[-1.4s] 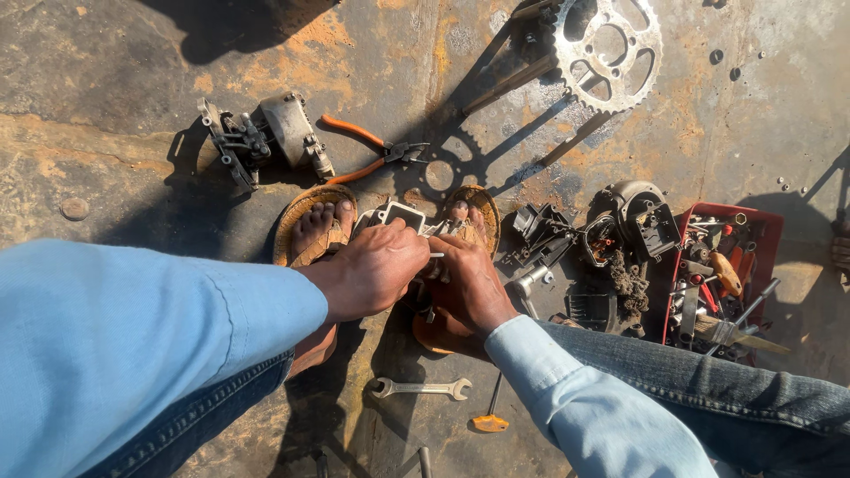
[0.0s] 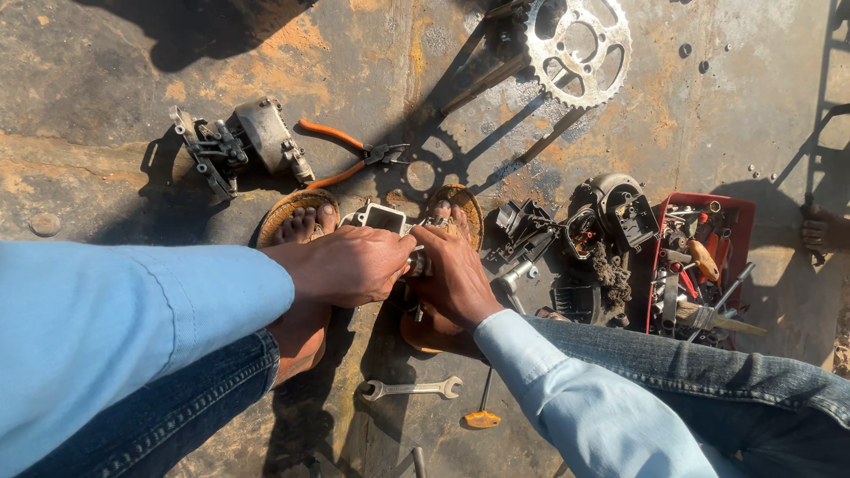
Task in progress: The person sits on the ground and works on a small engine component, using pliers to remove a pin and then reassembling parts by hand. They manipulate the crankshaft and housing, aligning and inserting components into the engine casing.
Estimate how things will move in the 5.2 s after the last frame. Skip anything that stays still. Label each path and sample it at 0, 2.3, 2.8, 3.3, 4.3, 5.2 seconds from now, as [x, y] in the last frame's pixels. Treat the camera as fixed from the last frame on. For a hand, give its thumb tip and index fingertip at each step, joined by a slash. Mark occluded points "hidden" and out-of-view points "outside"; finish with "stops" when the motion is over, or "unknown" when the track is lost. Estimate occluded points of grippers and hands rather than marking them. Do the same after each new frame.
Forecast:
orange-handled pliers: [365, 155] outside hidden hidden [432, 304] [479, 299]
aluminium engine casing: [384, 234] hidden hidden hidden [369, 219] [366, 201]
steel crankshaft with bearings: [413, 260] hidden hidden hidden [406, 244] [409, 222]
right hand: [422, 290]/[417, 245] [834, 153]/outside [707, 210]/[711, 183] unknown

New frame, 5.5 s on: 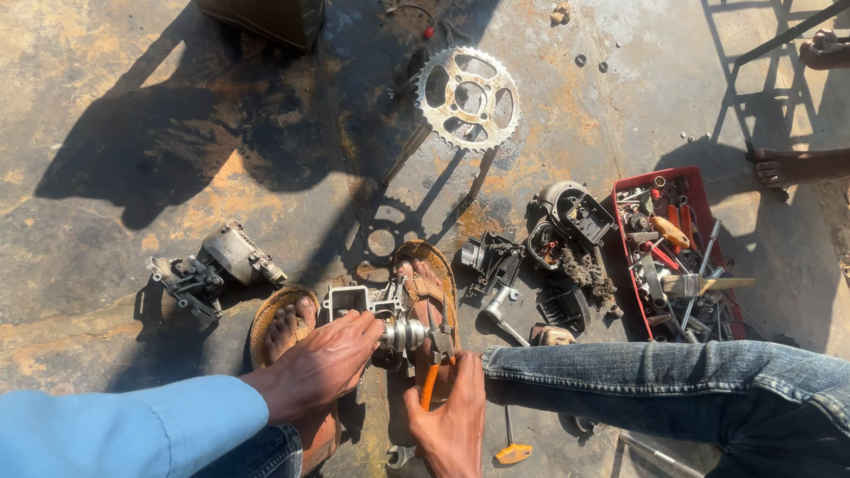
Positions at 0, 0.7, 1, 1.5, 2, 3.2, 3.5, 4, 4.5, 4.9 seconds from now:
orange-handled pliers: [440, 351] [427, 369] [420, 370] [455, 385] [417, 366] [405, 371] [486, 423] [418, 372] [473, 371] [410, 366]
aluminium engine casing: [359, 313] [358, 315] [356, 319] [354, 320] [364, 333] [351, 326] [349, 325] [345, 328] [344, 327] [354, 331]
steel crankshaft with bearings: [397, 335] [395, 335] [395, 336] [388, 340] [390, 317] [384, 343] [383, 342] [379, 346] [378, 337] [383, 326]
left hand: [372, 354]/[379, 331] [371, 356]/[372, 340] [371, 350]/[370, 339] [365, 357]/[365, 343] [367, 332]/[362, 325] [364, 363]/[361, 352] [360, 358]/[358, 347] [356, 364]/[352, 353] [356, 354]/[352, 344] [358, 341]/[355, 332]
right hand: [421, 387]/[457, 359] [408, 401]/[441, 376] [403, 398]/[433, 369] [410, 390]/[438, 367] [405, 384]/[429, 365] [397, 392]/[427, 369] [429, 389]/[454, 382] [408, 384]/[428, 373] [460, 372]/[451, 357] [407, 380]/[403, 363]

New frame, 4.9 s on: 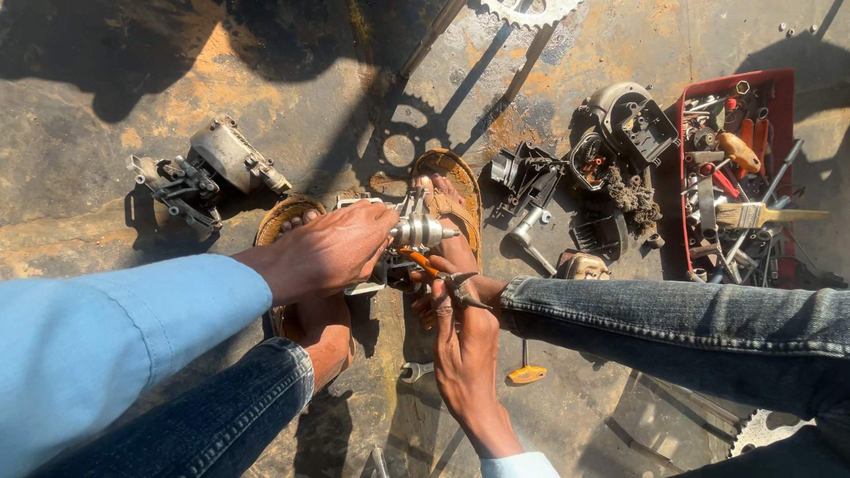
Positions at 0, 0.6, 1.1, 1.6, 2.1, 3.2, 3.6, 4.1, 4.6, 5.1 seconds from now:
orange-handled pliers: [445, 278] [441, 281] [549, 331] [530, 289] [555, 308] [492, 296] [492, 297] [562, 326] [491, 303] [530, 319]
steel crankshaft with bearings: [413, 232] [409, 232] [407, 240] [404, 260] [404, 253] stops
left hand: [385, 247]/[381, 238] [385, 246]/[382, 235] [380, 258]/[381, 245] [369, 281]/[379, 264] [368, 280]/[377, 258] [365, 276]/[372, 259] stops
right hand: [442, 293]/[435, 275] [433, 284]/[419, 280] [503, 310]/[500, 276] [503, 280]/[495, 251] [523, 305]/[515, 275] [487, 283]/[475, 256] [480, 299]/[475, 272] [500, 302]/[503, 269] [472, 300]/[465, 283] [474, 304]/[481, 271]

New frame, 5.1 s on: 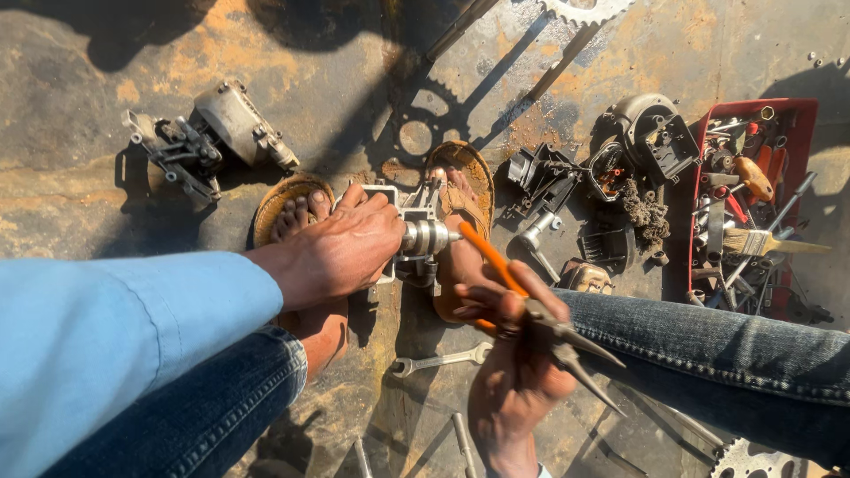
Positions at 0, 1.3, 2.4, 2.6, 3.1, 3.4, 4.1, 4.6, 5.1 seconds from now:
orange-handled pliers: [538, 319] hidden [461, 343] stops
steel crankshaft with bearings: [417, 236] [416, 239] [398, 200] [390, 193] stops
left hand: [382, 256]/[380, 242] [381, 262]/[380, 247] [353, 229]/[355, 202] [350, 221]/[345, 196] [345, 222]/[349, 198] [346, 223]/[347, 205] [348, 218]/[351, 200] [351, 215]/[351, 200] [336, 221]/[348, 196]
right hand: [501, 300]/[507, 266] [503, 220]/[509, 197] [442, 207]/[440, 202] [521, 204]/[516, 187] [417, 209]/[408, 179] [426, 225]/[413, 186] [421, 218]/[411, 181] stops

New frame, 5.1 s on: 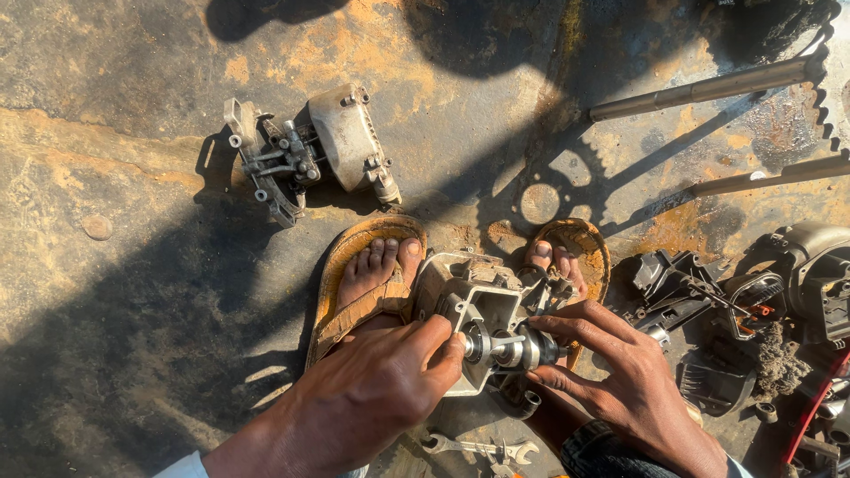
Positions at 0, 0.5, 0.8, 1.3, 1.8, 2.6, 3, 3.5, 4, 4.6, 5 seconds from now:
left hand: [430, 373]/[453, 342] [447, 372]/[448, 343] [447, 371]/[449, 344] [447, 367]/[450, 343] [445, 370]/[445, 330] [455, 387]/[449, 354] [452, 389]/[458, 346] [453, 392]/[467, 349] [456, 390]/[466, 347] [458, 385]/[461, 344] [454, 375]/[455, 342]
right hand: [534, 381]/[535, 322] [537, 379]/[542, 323] [539, 378]/[547, 326] [537, 379]/[545, 328] [540, 377]/[541, 324] [499, 380]/[486, 327] [501, 378]/[481, 329] [504, 377]/[485, 331] [504, 380]/[484, 328] [504, 377]/[482, 323] [499, 374]/[482, 320]

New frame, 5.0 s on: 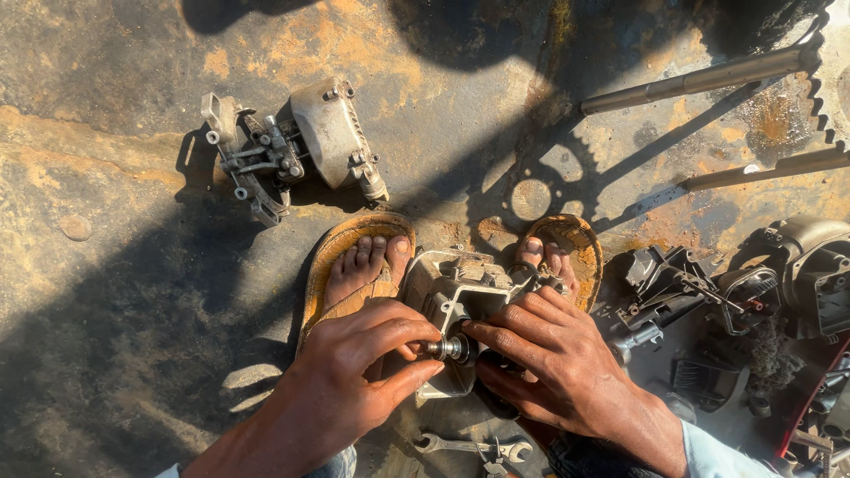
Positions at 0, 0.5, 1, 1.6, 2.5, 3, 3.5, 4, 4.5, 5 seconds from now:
steel crankshaft with bearings: [471, 349] [474, 350] [480, 350] [492, 350] [487, 349] [483, 346] [475, 346] [477, 344] [481, 347] [483, 348]
left hand: [437, 380]/[437, 345] [436, 365]/[430, 336] [437, 367]/[427, 350] [442, 371]/[418, 347] [445, 371]/[428, 329] [439, 389]/[431, 325] [427, 375]/[423, 325] [430, 372]/[426, 327] [434, 375]/[442, 338] [437, 379]/[445, 340]
right hand: [484, 377]/[465, 322] [483, 375]/[468, 324] [480, 371]/[475, 317] [497, 380]/[502, 309] [500, 377]/[509, 304] [495, 383]/[504, 306] [498, 373]/[505, 306] [497, 375]/[505, 308] [492, 381]/[503, 308] [483, 389]/[497, 303]

